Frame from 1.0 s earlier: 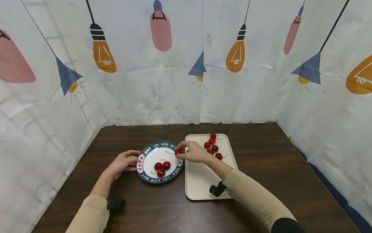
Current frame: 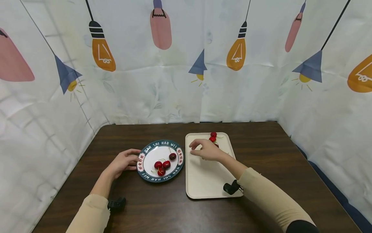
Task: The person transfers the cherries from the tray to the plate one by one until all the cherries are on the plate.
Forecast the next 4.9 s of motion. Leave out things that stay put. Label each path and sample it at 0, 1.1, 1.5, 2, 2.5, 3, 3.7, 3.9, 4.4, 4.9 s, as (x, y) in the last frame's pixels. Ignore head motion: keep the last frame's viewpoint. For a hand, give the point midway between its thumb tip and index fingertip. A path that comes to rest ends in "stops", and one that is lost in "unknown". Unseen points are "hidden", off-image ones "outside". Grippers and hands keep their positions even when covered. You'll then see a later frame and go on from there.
red cherry: (219, 156) (219, 156) (219, 155) (219, 156) (218, 153) (215, 151) (202, 150) (197, 151) (186, 154) (177, 159)
right hand: (185, 151) (210, 152) (214, 155) (214, 157) (213, 157) (210, 154) (196, 153) (192, 153) (179, 157) (170, 161)

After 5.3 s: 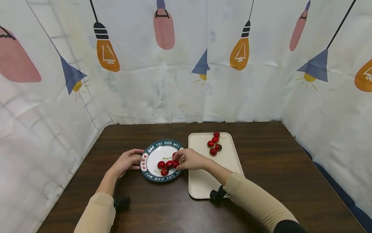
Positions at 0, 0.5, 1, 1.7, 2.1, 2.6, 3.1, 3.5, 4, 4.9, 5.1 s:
red cherry with dark patch: (218, 148) (218, 148) (218, 148) (218, 148) (218, 148) (218, 148) (218, 148) (218, 149) (220, 148) (211, 143) (206, 144)
right hand: (169, 166) (166, 166) (175, 160) (196, 151) (207, 149) (212, 147) (212, 149) (213, 150) (215, 149) (206, 146) (201, 146)

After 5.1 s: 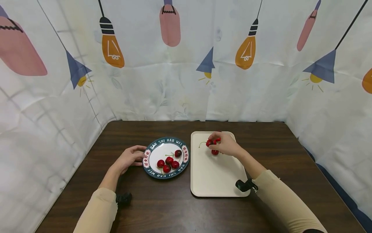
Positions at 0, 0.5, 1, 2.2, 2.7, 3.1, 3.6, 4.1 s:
red cherry with dark patch: (209, 143) (199, 144) (188, 147) (178, 150) (175, 146) stops
right hand: (204, 145) (192, 145) (181, 149) (174, 150) (185, 148) (196, 144) (209, 145) (212, 150)

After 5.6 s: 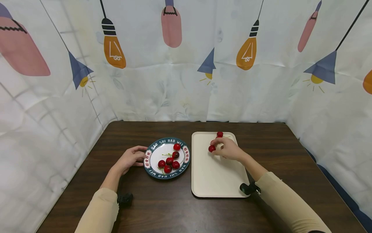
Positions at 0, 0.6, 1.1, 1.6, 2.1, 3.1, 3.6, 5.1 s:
red cherry: (212, 149) (202, 148) (193, 151) (186, 154) (182, 156) stops
right hand: (207, 151) (196, 151) (187, 153) (179, 156) (175, 158) (173, 156) (184, 151) (210, 147)

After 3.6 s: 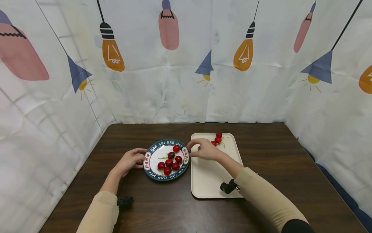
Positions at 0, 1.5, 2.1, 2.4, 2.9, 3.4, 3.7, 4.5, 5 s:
red cherry: (213, 143) (214, 147) (213, 149) (212, 148) (205, 147) (195, 147) (189, 148) (173, 154) (174, 156)
right hand: (183, 152) (209, 148) (208, 151) (206, 150) (198, 149) (189, 149) (182, 151) (164, 157) (163, 155)

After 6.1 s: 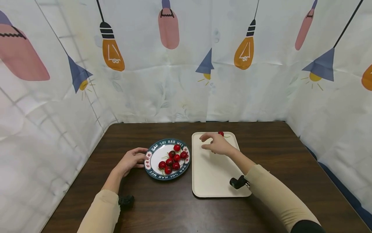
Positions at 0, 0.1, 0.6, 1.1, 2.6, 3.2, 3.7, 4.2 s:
red cherry: (220, 139) (220, 139) (220, 139) (219, 139) (214, 141) (202, 144) (194, 148) (187, 150)
right hand: (196, 144) (199, 143) (209, 140) (216, 138) (209, 143) (197, 146) (188, 150) (182, 152)

